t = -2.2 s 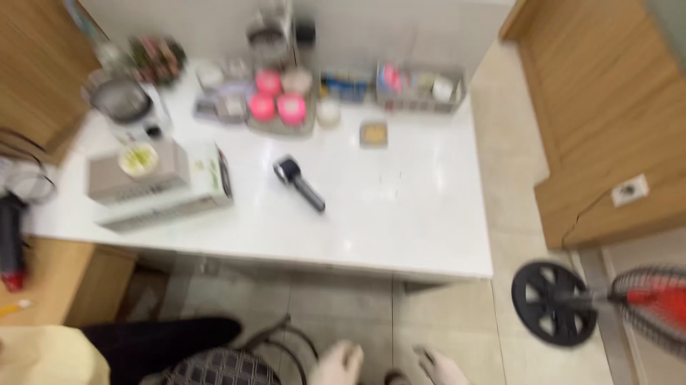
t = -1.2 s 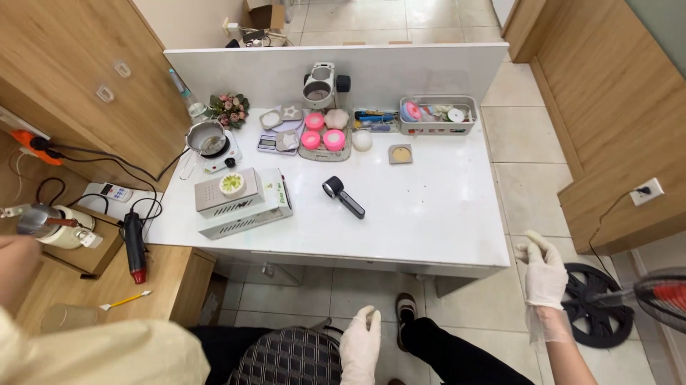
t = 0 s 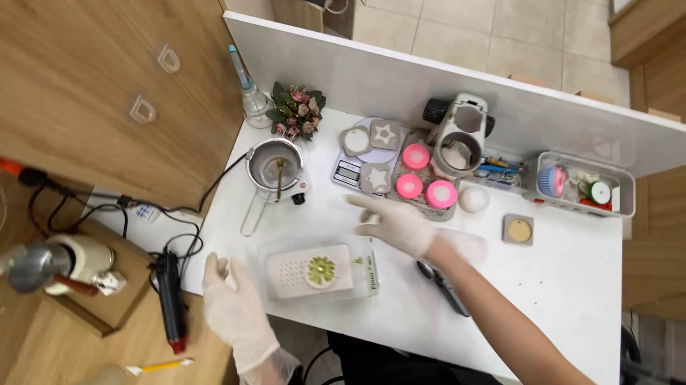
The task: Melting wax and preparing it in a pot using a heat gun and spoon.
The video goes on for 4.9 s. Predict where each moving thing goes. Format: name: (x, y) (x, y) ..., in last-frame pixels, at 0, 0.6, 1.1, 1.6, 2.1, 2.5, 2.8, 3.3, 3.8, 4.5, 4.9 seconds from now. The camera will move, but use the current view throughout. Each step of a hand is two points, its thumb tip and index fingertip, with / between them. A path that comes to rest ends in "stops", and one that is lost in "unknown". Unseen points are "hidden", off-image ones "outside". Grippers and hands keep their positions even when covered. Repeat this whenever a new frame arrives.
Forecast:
steel melting pot with wire handle: (274, 165) (277, 146) (289, 153) (292, 152) (290, 153) (291, 154) (288, 154) stops
small gold spoon: (280, 180) (262, 118) (258, 122) (271, 130) (266, 129) (268, 118) (268, 125) (265, 117) (270, 136) (275, 133) (275, 133)
left hand: (236, 263)/(215, 258) (253, 180)/(243, 170) (262, 182)/(258, 169) (261, 182)/(257, 169) (258, 181)/(256, 170) (259, 182)/(256, 172) (257, 182)/(255, 172) stops
right hand: (360, 233)/(350, 199) (263, 131)/(268, 127) (278, 110)/(273, 118) (278, 113)/(278, 126) (276, 106)/(273, 117) (281, 100)/(277, 113) (273, 103)/(272, 113) (266, 94)/(265, 106) (269, 101)/(267, 114) (270, 96)/(270, 111) (267, 94)/(267, 109)

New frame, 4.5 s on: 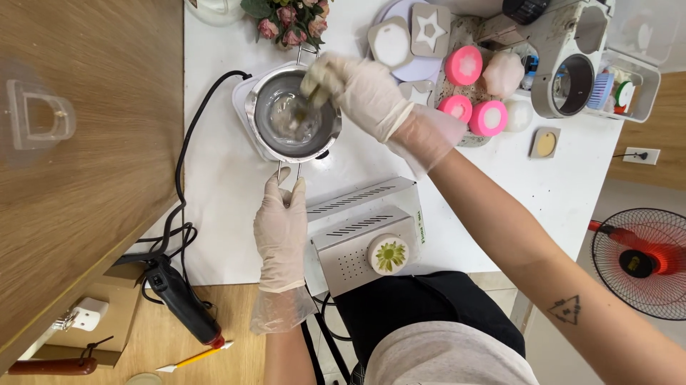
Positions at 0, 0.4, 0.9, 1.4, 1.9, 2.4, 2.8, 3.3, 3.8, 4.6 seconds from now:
steel melting pot with wire handle: (294, 114) (293, 115) (289, 114) (292, 117) (284, 118) (290, 128) stops
small gold spoon: (302, 110) (302, 110) (297, 93) (298, 110) (291, 101) (300, 110) (318, 125) stops
left hand: (303, 186)/(286, 172) (303, 186)/(286, 172) (302, 185)/(285, 172) (302, 187)/(286, 172) (301, 186)/(290, 176) (297, 184)/(310, 183) (284, 207)/(271, 196) (351, 278)/(312, 276) (385, 328)/(341, 331) (493, 312)/(439, 305)
right hand: (313, 72)/(308, 91) (310, 71)/(307, 91) (306, 69)/(304, 82) (305, 70)/(302, 83) (303, 72)/(302, 87) (321, 93)/(308, 100) (355, 111)/(354, 80) (521, 241)/(511, 232) (575, 228)/(561, 219) (606, 202)/(588, 204)

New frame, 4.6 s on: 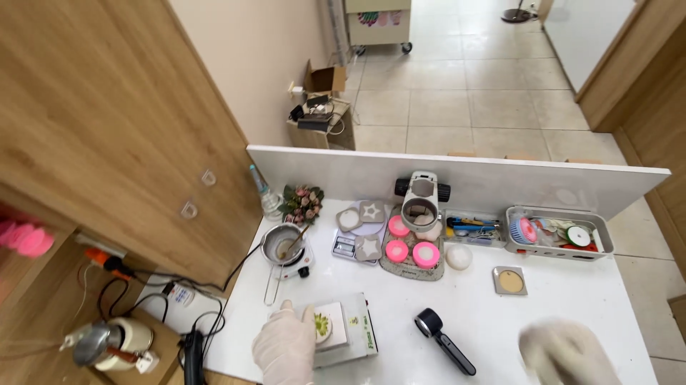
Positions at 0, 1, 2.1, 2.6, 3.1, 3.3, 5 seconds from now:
steel melting pot with wire handle: (283, 244) (283, 244) (283, 244) (283, 244) (283, 244) (283, 244) (273, 199)
left hand: (309, 308)/(286, 307) (301, 293)/(284, 287) (265, 269)/(257, 261) (267, 248)/(269, 251) (272, 240)/(282, 251) (268, 230)/(284, 240) (257, 217)/(252, 233)
right hand: (545, 322)/(539, 330) (621, 347)/(604, 351) unknown

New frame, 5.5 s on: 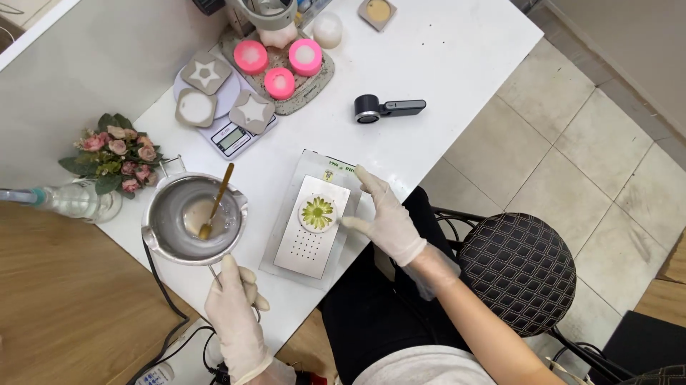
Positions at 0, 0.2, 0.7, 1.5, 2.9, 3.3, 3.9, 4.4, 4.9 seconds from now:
steel melting pot with wire handle: (195, 218) (184, 244) (185, 284) (198, 280) (185, 207) (272, 192) (296, 175) (296, 168) (299, 166)
small gold spoon: (218, 200) (218, 200) (218, 200) (218, 200) (218, 200) (287, 184) (333, 141) (339, 141) (341, 141)
stacked white boxes topped with a flower mold: (313, 221) (313, 221) (282, 229) (296, 234) (333, 211) stops
left hand: (225, 260)/(248, 281) (221, 281)/(243, 300) (229, 300)/(249, 319) (240, 295)/(257, 310) (229, 248)/(242, 275) (301, 244)/(308, 271) (318, 227)/(321, 250) (316, 221)/(308, 235) (316, 218)/(308, 235)
right hand: (343, 225)/(361, 168) (351, 216)/(358, 192) (292, 163)/(302, 158) (281, 153)/(303, 172) (289, 158)/(284, 115) (306, 144)/(298, 143) (366, 113)/(342, 126) (371, 114)/(350, 124) (375, 116)/(356, 124)

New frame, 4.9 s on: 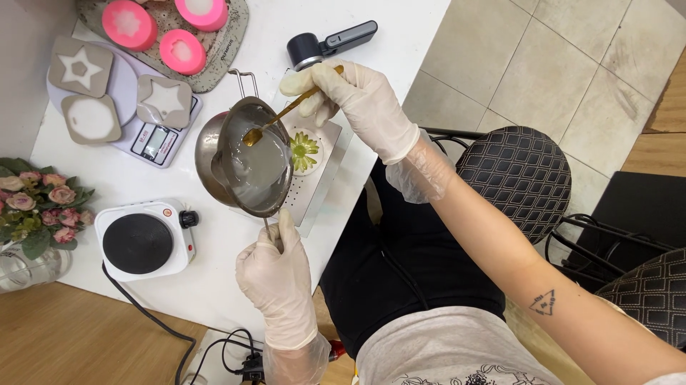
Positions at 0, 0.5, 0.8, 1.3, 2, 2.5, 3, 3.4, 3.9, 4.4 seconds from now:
right hand: (319, 69)/(298, 84) (319, 69)/(300, 88) (319, 69)/(302, 89) (318, 70)/(296, 87) (316, 75)/(294, 95) stops

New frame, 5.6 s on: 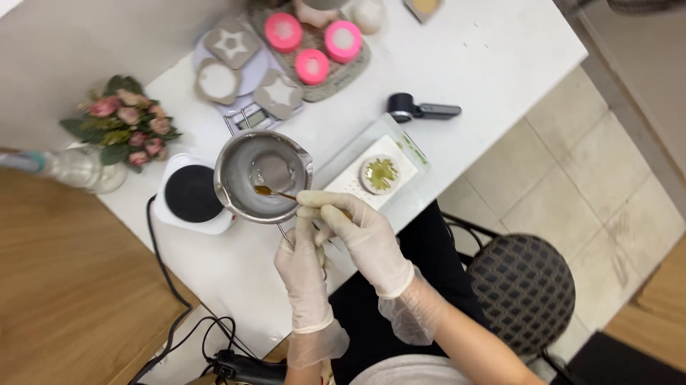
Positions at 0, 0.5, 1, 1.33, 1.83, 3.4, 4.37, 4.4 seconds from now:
steel melting pot with wire handle: (263, 176) (66, 219) (52, 191) (107, 174) (154, 135) stops
small gold spoon: (289, 196) (160, 206) (123, 194) (120, 173) (181, 145) stops
left hand: (303, 214)/(317, 240) (222, 222)/(243, 236) (208, 211)/(226, 223) (237, 219)/(244, 217) (228, 233)/(200, 242) (313, 284)/(296, 291) (536, 137)/(549, 125) (542, 132)/(559, 118)
right hand: (326, 211)/(305, 200) (245, 196)/(236, 192) (204, 197)/(197, 192) (206, 209)/(205, 192) (314, 243)/(299, 235) (449, 71)/(428, 81) (476, 68)/(458, 82) (476, 69)/(459, 82)

